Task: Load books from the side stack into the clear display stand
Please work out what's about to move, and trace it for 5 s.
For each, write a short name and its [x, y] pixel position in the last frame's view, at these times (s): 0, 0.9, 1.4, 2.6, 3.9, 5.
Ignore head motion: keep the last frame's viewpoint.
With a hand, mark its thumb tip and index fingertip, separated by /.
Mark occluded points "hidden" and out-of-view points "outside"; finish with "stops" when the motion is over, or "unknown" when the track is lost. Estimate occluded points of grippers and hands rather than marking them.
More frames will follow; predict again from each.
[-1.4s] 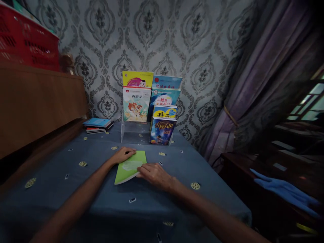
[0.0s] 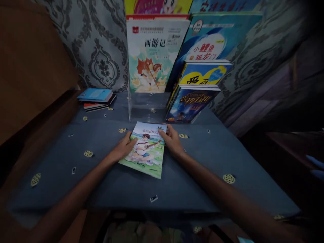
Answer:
left hand: [138, 141]/[135, 135] [155, 138]/[158, 131] [161, 144]/[166, 140] [156, 138]/[161, 133] [142, 142]/[141, 134] [155, 177]/[157, 161]
right hand: [158, 129]/[159, 126] [165, 131]/[161, 126] [166, 133]/[161, 128] [168, 140]/[164, 130] [161, 142]/[154, 133] [171, 172]/[162, 166]

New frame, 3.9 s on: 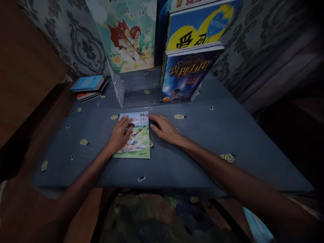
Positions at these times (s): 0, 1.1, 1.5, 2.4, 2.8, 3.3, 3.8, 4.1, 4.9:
left hand: [132, 127]/[132, 120] [143, 160]/[145, 145] [141, 155]/[146, 146] [128, 125]/[130, 118] [123, 122]/[124, 118] [121, 121]/[123, 115] [124, 116]/[123, 116] [122, 112]/[122, 113] [128, 111]/[131, 117]
right hand: [151, 126]/[143, 117] [155, 155]/[147, 150] [155, 145]/[147, 140] [141, 130]/[138, 120] [138, 143]/[141, 123] [141, 159]/[137, 135] [141, 151]/[141, 129] [146, 133]/[149, 116] [145, 122]/[141, 126]

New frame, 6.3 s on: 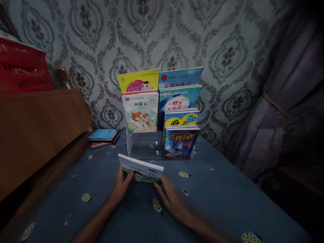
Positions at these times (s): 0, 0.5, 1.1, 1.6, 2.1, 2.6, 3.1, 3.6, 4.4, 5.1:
green book with guitar-playing boy on cover: [141, 171] [141, 170] [141, 124] [141, 128] [141, 129] stops
left hand: [132, 170]/[130, 165] [132, 170]/[131, 166] [131, 125]/[127, 122] [131, 126]/[129, 127] [130, 127]/[129, 129] [130, 124]/[127, 123] [131, 127]/[127, 117] [130, 128]/[129, 116] [131, 127]/[128, 116] [128, 124]/[127, 111]
right hand: [155, 183]/[149, 173] [155, 182]/[150, 171] [153, 132]/[151, 122] [153, 134]/[150, 123] [154, 134]/[152, 123] [153, 132]/[152, 118] [152, 133]/[150, 121] [153, 133]/[151, 121] [152, 133]/[151, 122] [155, 128]/[152, 119]

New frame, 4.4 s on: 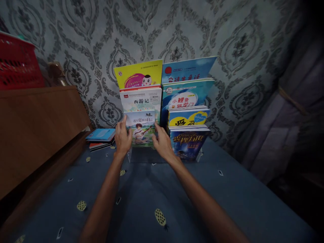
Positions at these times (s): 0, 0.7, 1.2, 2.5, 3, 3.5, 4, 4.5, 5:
green book with guitar-playing boy on cover: [141, 129] [141, 132] [142, 137] [141, 134] stops
blue book with girl on cover: [101, 134] [101, 134] [101, 134] [101, 136] [100, 153] [114, 202] [135, 224] [137, 226] [135, 225]
left hand: [130, 128]/[127, 115] [127, 124]/[124, 110] [121, 119]/[123, 114] [105, 145]/[103, 142] [98, 165]/[102, 159] [95, 238]/[116, 218] outside outside/[135, 242] [144, 205]/[142, 177]
right hand: [153, 134]/[152, 121] [157, 129]/[154, 119] [157, 126]/[154, 115] [164, 121]/[157, 110] [167, 122]/[158, 112] [105, 190]/[93, 185] [114, 210]/[111, 190] [143, 202]/[139, 182] [148, 202]/[144, 180]

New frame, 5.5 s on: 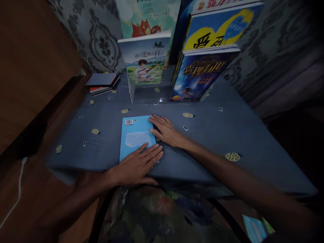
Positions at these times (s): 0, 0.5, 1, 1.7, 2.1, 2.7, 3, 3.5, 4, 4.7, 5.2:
left hand: [158, 183]/[164, 154] [135, 163]/[136, 141] [121, 126]/[126, 122] [136, 123]/[144, 120] [145, 122]/[155, 118] [145, 122]/[153, 122] [147, 128]/[156, 128] [147, 157]/[161, 157] [143, 156]/[157, 157] [119, 132]/[126, 128] [113, 165]/[123, 162]
right hand: [150, 130]/[147, 120] [149, 149]/[143, 135] [142, 135]/[138, 130] [143, 134]/[138, 131] [145, 132]/[141, 131] [159, 119]/[151, 107] [159, 120]/[150, 111] [154, 122]/[149, 115] [152, 125]/[147, 119] [150, 127]/[144, 123] [149, 128]/[146, 122]

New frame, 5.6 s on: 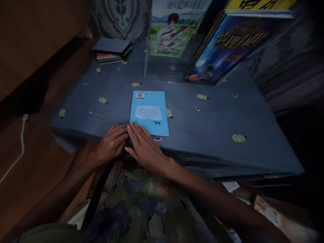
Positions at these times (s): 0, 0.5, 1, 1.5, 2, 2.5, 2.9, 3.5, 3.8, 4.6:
blue book with girl on cover: [148, 113] [150, 113] [160, 130] [163, 79] [159, 100] [159, 101] [158, 100] [159, 101] [158, 101] [159, 98]
left hand: [125, 137]/[137, 132] [134, 137]/[141, 124] [134, 146]/[148, 135] [151, 76]/[145, 65] [146, 94]/[148, 90] [149, 87]/[152, 84] [160, 88]/[165, 84] [169, 86]/[178, 84] [166, 82]/[178, 74] [169, 109]/[178, 111]
right hand: [128, 147]/[125, 127] [160, 144]/[160, 125] [187, 158]/[174, 153] [178, 90]/[172, 96] [173, 104]/[171, 100] [169, 102]/[166, 94] [169, 102]/[167, 95] [169, 102]/[167, 94] [173, 91]/[169, 84] [171, 88]/[170, 81]

